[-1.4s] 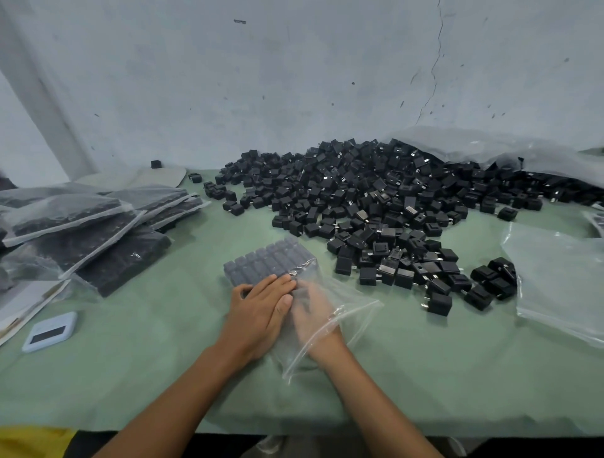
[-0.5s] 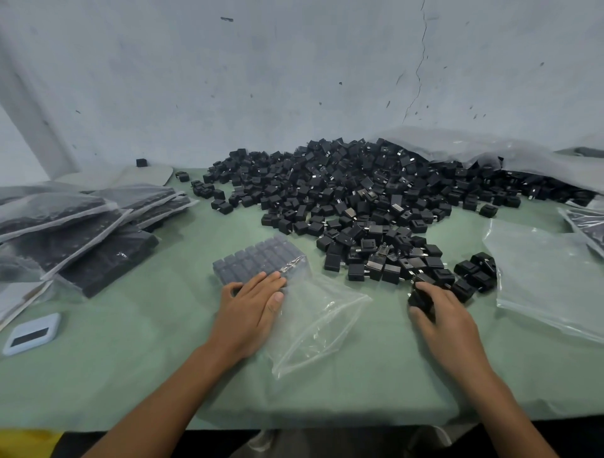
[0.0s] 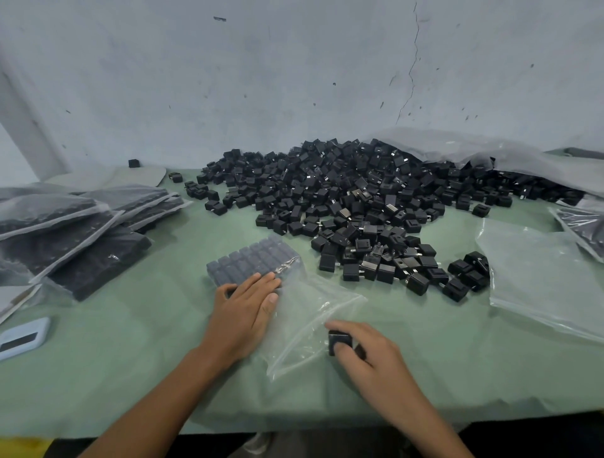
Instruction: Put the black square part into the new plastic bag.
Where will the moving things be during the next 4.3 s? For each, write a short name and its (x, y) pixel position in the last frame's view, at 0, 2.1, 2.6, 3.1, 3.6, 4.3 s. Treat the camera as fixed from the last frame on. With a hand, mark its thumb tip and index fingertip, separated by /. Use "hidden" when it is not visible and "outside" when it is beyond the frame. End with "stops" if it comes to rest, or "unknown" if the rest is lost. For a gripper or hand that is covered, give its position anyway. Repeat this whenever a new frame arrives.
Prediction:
black square plug adapter: (341, 343) (302, 329) hidden hidden hidden hidden
black square plug adapter: (351, 272) (351, 272) (348, 273) (361, 260) (388, 266) (306, 346)
left hand: (272, 293)/(279, 281) (280, 290)/(285, 281) (281, 290)/(285, 280) (280, 289)/(284, 281) (281, 289)/(285, 279) (280, 279)/(288, 270)
right hand: (336, 349)/(324, 328) (292, 330)/(275, 332) (353, 274)/(335, 262) (369, 251)/(356, 251) (397, 260)/(376, 249) (303, 337)/(298, 344)

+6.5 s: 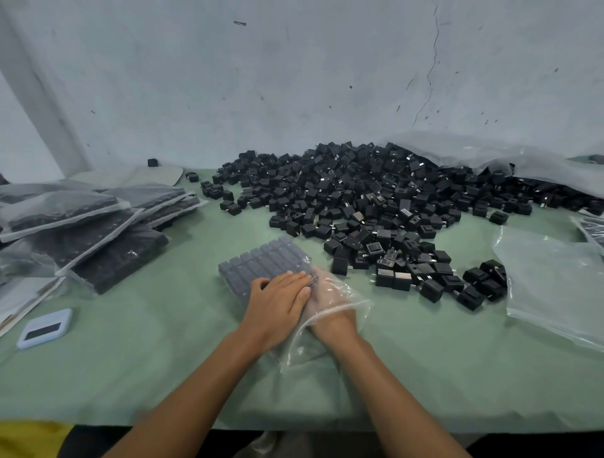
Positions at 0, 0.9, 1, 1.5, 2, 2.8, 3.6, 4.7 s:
clear zip bag with rows of black adapters: (291, 296) (279, 298) (279, 298) (279, 299) (279, 301) (279, 301) (278, 294) (277, 296)
black square plug adapter: (340, 266) (340, 266) (340, 266) (340, 266) (340, 266) (366, 281) (312, 289) (308, 275)
left hand: (304, 285)/(310, 272) (294, 272)/(300, 261) (295, 272)/(302, 262) (297, 276)/(304, 265) (297, 275)/(302, 263) (297, 276)/(302, 265) (293, 270)/(303, 267) (301, 281)/(311, 271)
right hand: (309, 294)/(312, 279) (286, 282)/(291, 282) (286, 274)/(290, 288) (295, 310)/(300, 293) (366, 275)/(348, 273) (373, 277)/(364, 273) (315, 308)/(307, 307) (294, 292)/(295, 296)

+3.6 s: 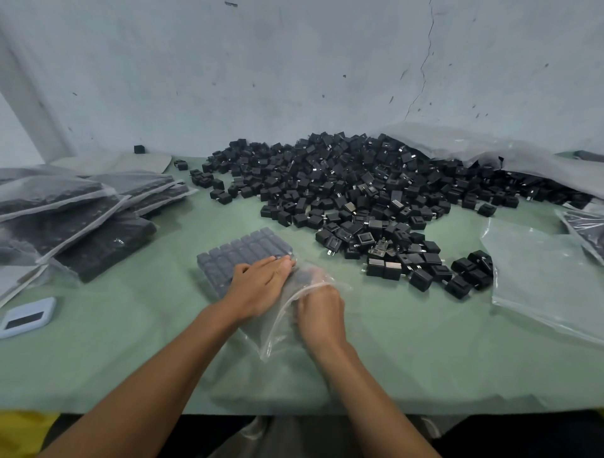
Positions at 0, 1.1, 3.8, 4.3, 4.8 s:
black square plug adapter: (304, 278) (299, 264) hidden hidden hidden
left hand: (285, 259)/(295, 256) (293, 270)/(303, 260) (338, 290)/(346, 293) (337, 284)/(346, 288) (256, 276)/(264, 261)
right hand: (306, 297)/(298, 296) (286, 281)/(286, 285) unknown

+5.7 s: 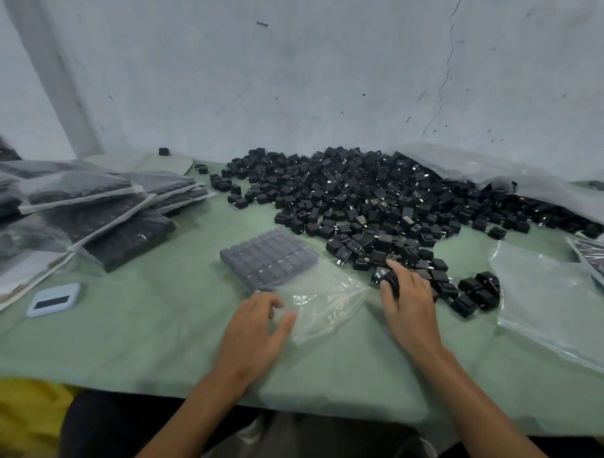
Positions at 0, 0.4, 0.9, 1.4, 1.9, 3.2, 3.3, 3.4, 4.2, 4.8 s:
black square plug adapter: (387, 280) (362, 316) (298, 299) (284, 294) (283, 299) (268, 299) (269, 299) (270, 298) hidden hidden
left hand: (293, 314)/(282, 309) (304, 334)/(284, 340) (299, 318)/(294, 327) (301, 325)/(295, 332) (296, 332)/(290, 338) (247, 320)/(263, 294) (247, 322)/(264, 296) (246, 323)/(265, 295) (248, 327)/(267, 298) (255, 322)/(265, 297)
right hand: (384, 283)/(388, 264) (357, 318)/(355, 297) (301, 314)/(295, 314) (287, 303)/(284, 303) (284, 307)/(277, 300) (270, 297)/(264, 299) (273, 298)/(269, 297) (277, 303)/(270, 302) (387, 296)/(378, 284) (396, 290)/(400, 270)

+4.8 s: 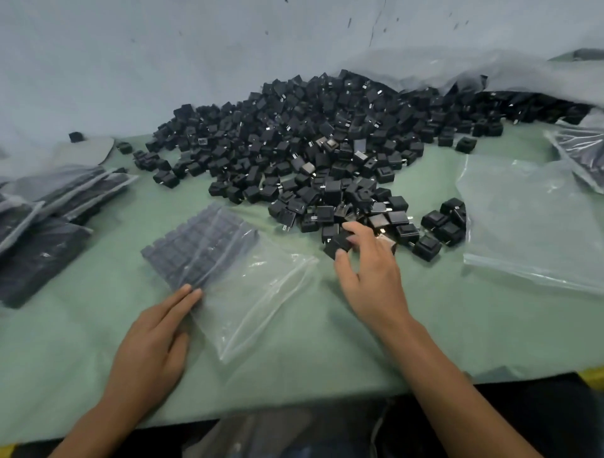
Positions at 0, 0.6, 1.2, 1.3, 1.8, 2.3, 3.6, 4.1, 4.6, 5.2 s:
black square plug adapter: (338, 247) (277, 308) (234, 296) (219, 298) (201, 290) (210, 293) hidden hidden hidden hidden
black square plug adapter: hidden hidden hidden hidden hidden hidden (346, 231) (341, 236) (274, 326) (222, 282)
left hand: (183, 332)/(196, 296) (186, 329)/(197, 296) (182, 333)/(198, 294) (181, 334)/(198, 293) (182, 337)/(192, 291) (186, 334)/(202, 289) (191, 326)/(207, 286) stops
right hand: (342, 252)/(343, 227) (287, 301)/(269, 297) (241, 308)/(237, 288) (221, 300)/(221, 292) (214, 291)/(208, 284) (214, 287)/(208, 289) (327, 253)/(329, 236) (352, 230)/(345, 235) (275, 312)/(273, 311) (225, 291)/(227, 286)

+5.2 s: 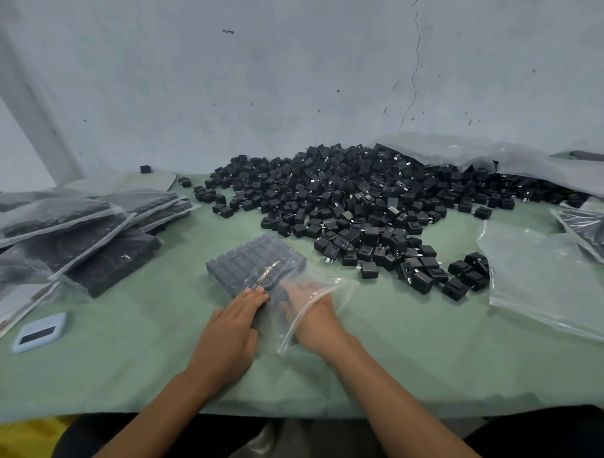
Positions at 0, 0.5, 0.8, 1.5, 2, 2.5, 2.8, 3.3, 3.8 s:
black square plug adapter: (369, 270) (369, 270) (369, 270) (369, 270) (369, 270) (369, 270) (374, 266) (375, 271) (361, 313)
right hand: (283, 302)/(283, 299) (280, 305)/(283, 306) (279, 301)/(283, 304) (281, 304)/(284, 298) (283, 316)/(283, 280) (363, 283)/(356, 285) (363, 281)/(365, 264) (384, 274)/(380, 265) (360, 315)/(353, 305)

